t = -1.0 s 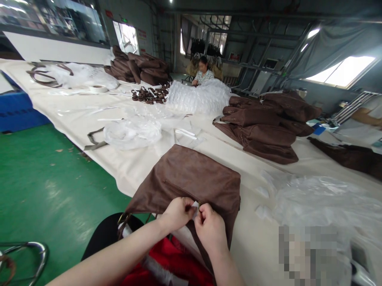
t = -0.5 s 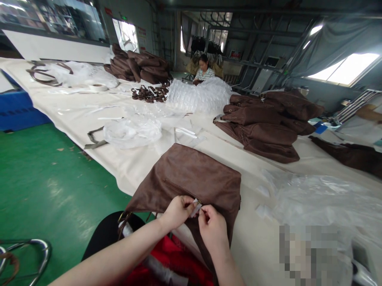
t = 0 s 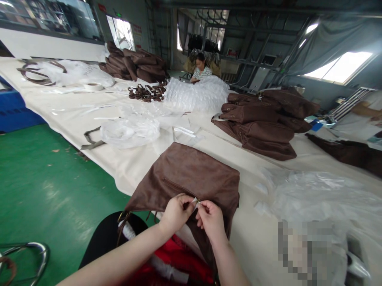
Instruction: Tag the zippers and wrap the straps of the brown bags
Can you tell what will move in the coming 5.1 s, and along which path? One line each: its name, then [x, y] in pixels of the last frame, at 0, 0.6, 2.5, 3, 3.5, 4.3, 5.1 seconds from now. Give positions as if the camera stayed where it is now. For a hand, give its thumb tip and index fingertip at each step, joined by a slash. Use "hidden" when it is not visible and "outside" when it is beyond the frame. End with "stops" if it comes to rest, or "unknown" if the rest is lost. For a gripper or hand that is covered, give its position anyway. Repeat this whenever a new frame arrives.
piece of clear tape: hidden hidden hidden outside [302, 263] [197, 206] hidden
left hand: [195, 203]/[197, 207] [193, 203]/[197, 204] [195, 208]/[192, 205] [197, 209]/[193, 208] [193, 204]/[195, 204] [189, 210]/[192, 202] [186, 209]/[193, 210]
right hand: [197, 204]/[196, 208] [201, 201]/[196, 207] outside outside [297, 273]/[299, 276] [196, 206]/[199, 213] [190, 205]/[190, 211]

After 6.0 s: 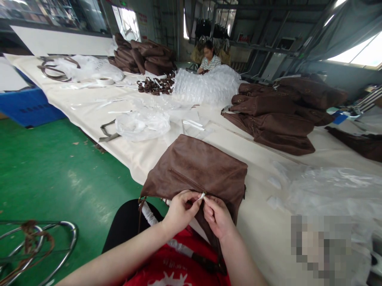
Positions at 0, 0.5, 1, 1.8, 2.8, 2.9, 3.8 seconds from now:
small white zipper wrap paper: [202, 196] [200, 196] [201, 196] [203, 195] [201, 197] [199, 198] [212, 193]
left hand: [200, 200]/[204, 198] [198, 200]/[202, 196] [200, 197]/[203, 197] [196, 201]/[206, 196] [198, 192]/[197, 198] [197, 185]/[199, 188] [209, 191]/[209, 191]
right hand: [205, 197]/[205, 205] [203, 197]/[206, 208] [203, 197]/[203, 207] [205, 196]/[202, 209] [199, 200]/[199, 208] [197, 203]/[196, 207] [216, 196]/[215, 200]

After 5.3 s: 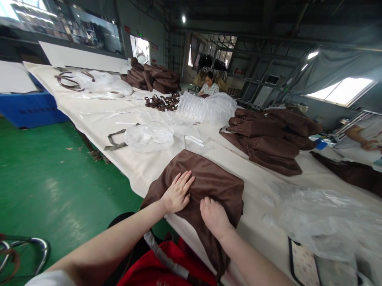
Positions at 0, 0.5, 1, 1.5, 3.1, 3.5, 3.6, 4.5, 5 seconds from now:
brown leather shoulder bag: [200, 187] [200, 188] [201, 189] [211, 188] [237, 178] [237, 180] [238, 180] [244, 181] [248, 182]
long white wrapping strip: hidden hidden hidden hidden hidden [358, 281] [291, 183] [275, 228] [286, 244]
bunch of white wrapping strips: hidden hidden hidden hidden [337, 245] [353, 218] [314, 196] [279, 212] [279, 212]
left hand: [187, 195]/[195, 178] [188, 196]/[195, 180] [159, 179]/[156, 180] [182, 179]/[181, 178] [199, 170]/[198, 173] stops
right hand: [207, 206]/[204, 207] [216, 211]/[213, 215] [215, 219]/[213, 216] [219, 218]/[220, 213] [347, 251]/[341, 245] [328, 245]/[332, 232] [308, 228]/[302, 214] [282, 247]/[277, 252] [302, 276]/[303, 284]

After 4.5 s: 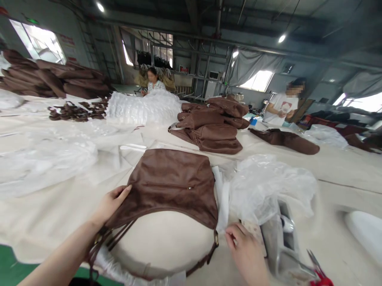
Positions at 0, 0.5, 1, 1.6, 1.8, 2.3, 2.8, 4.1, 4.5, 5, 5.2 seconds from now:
brown leather shoulder bag: [170, 184] [176, 184] [148, 189] [113, 191] [113, 191] [113, 191] [144, 209] [140, 210] [141, 208] [125, 216] [123, 218]
long white wrapping strip: [223, 214] [232, 226] [242, 240] [218, 198] [118, 223] outside [66, 285] outside outside outside outside
left hand: [132, 188]/[133, 192] [134, 187]/[133, 190] [127, 191]/[130, 192] [58, 241]/[71, 230] [58, 271]/[60, 239] outside outside outside outside outside outside
right hand: [229, 232]/[228, 238] [248, 252]/[250, 260] [255, 261]/[258, 265] [225, 203]/[225, 207] [147, 224]/[145, 224] [107, 230]/[113, 242] [95, 252]/[101, 255] [105, 233]/[111, 231] [102, 237]/[109, 235] [74, 269]/[83, 269] [97, 239]/[99, 256]

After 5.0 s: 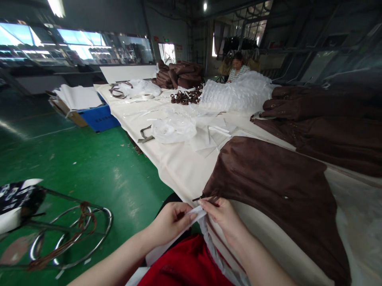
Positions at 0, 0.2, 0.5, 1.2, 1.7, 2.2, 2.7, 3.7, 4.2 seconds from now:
brown leather shoulder bag: [275, 188] [272, 189] [265, 189] [254, 183] [249, 179] [253, 182] [255, 173] [267, 170] [267, 175]
long white wrapping strip: [196, 214] [196, 217] [195, 221] [195, 216] [176, 190] [167, 220] [165, 218] [175, 206] [176, 204]
left hand: [197, 215]/[191, 227] [198, 220]/[192, 233] [201, 218]/[197, 230] [196, 217]/[195, 221] [178, 195]/[173, 207] [180, 194]/[173, 206] [184, 183]/[181, 192] [186, 182]/[178, 193] [186, 181]/[182, 190]
right hand: [200, 201]/[199, 204] [212, 190]/[207, 202] [198, 201]/[198, 211] unknown

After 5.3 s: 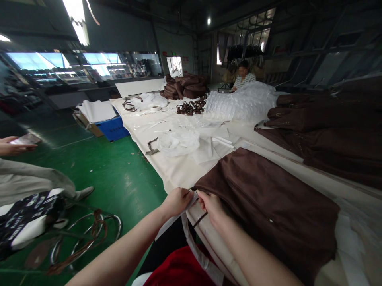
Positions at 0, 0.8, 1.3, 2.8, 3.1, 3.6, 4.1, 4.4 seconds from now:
brown leather shoulder bag: [264, 200] [267, 201] [266, 198] hidden hidden [255, 196] [261, 203] [255, 204]
long white wrapping strip: [190, 203] [195, 194] [194, 192] hidden hidden [197, 196] [195, 197] [192, 199]
piece of clear tape: hidden hidden hidden hidden hidden hidden outside [197, 198]
left hand: [193, 193]/[188, 205] [193, 191]/[193, 198] [196, 205]/[198, 198] unknown

